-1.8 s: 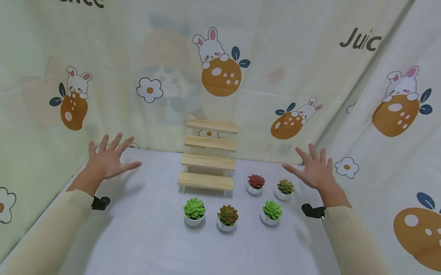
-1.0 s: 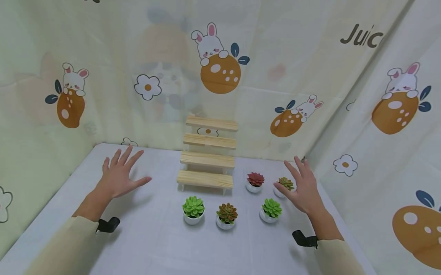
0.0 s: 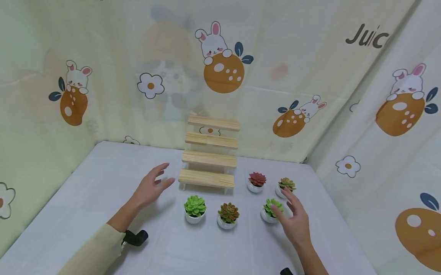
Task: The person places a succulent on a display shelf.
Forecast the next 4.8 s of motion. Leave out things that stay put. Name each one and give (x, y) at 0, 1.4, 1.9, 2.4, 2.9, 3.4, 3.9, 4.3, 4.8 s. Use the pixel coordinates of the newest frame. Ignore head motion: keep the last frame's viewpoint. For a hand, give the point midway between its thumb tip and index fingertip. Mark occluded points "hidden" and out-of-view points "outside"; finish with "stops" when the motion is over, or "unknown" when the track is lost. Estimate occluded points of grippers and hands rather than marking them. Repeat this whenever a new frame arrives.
bright green succulent in white pot: (272, 211) (272, 211) (273, 211) (273, 211) (268, 207) (259, 192) (247, 177) (239, 165) (231, 149)
left hand: (180, 170) (192, 171) stops
right hand: (281, 195) (280, 206) (278, 208) (277, 209) (272, 205) (263, 191) (252, 177) (244, 165) (236, 150)

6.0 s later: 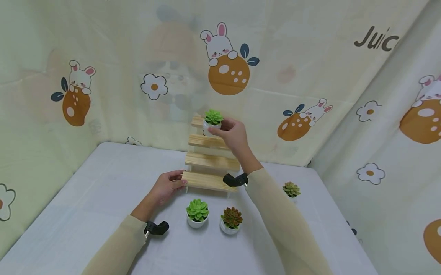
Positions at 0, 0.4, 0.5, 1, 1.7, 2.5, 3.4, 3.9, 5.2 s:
bright green succulent in white pot: (213, 121) (210, 113) stops
right hand: (219, 124) (216, 118) (216, 117) (215, 118) (214, 118) (220, 118) (245, 149) (259, 171) (302, 195)

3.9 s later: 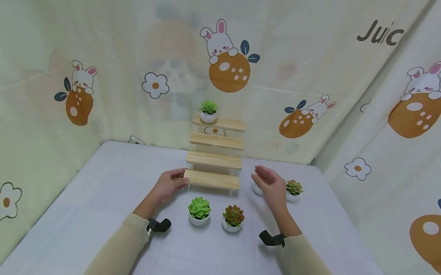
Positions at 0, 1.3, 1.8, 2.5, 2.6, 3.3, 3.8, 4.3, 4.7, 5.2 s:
olive green succulent in white pot: (294, 190) (294, 190) (294, 190) (292, 190) (292, 190) (290, 189) (287, 182) (282, 171) (273, 160) (261, 148)
right hand: (260, 169) (304, 193) (302, 189) (296, 190) (296, 190) (294, 189) (290, 180) (286, 171) (277, 160) (265, 150)

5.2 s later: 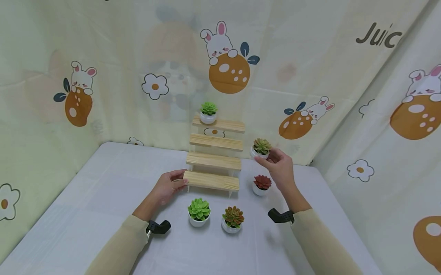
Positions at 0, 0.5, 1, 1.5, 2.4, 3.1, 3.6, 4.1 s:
olive green succulent in white pot: (260, 149) (253, 137) (245, 127) (239, 119) (236, 115) stops
right hand: (265, 151) (257, 139) (250, 128) (245, 122) stops

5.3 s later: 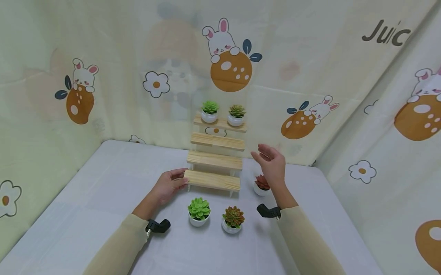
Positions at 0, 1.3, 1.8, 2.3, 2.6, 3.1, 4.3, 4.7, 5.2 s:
red succulent in white pot: (262, 185) (263, 185) (263, 185) (263, 184) (263, 185) (263, 185) (256, 169) (251, 160) (241, 149)
right hand: (262, 147) (270, 181) (268, 184) (268, 184) (268, 184) (268, 183) (260, 168) (256, 160) (246, 149)

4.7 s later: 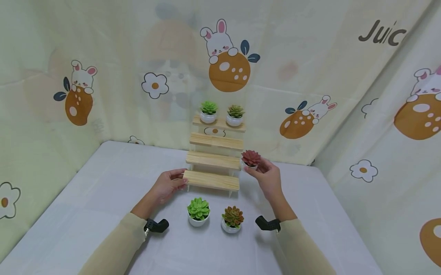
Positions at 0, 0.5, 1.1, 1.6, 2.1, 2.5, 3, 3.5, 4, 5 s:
red succulent in white pot: (250, 160) (239, 149) (230, 141) (218, 134) (209, 132) (207, 132) stops
right hand: (255, 160) (245, 149) (235, 142) (224, 134) (217, 134) (214, 134) (213, 133) (214, 133) (223, 138) (239, 180)

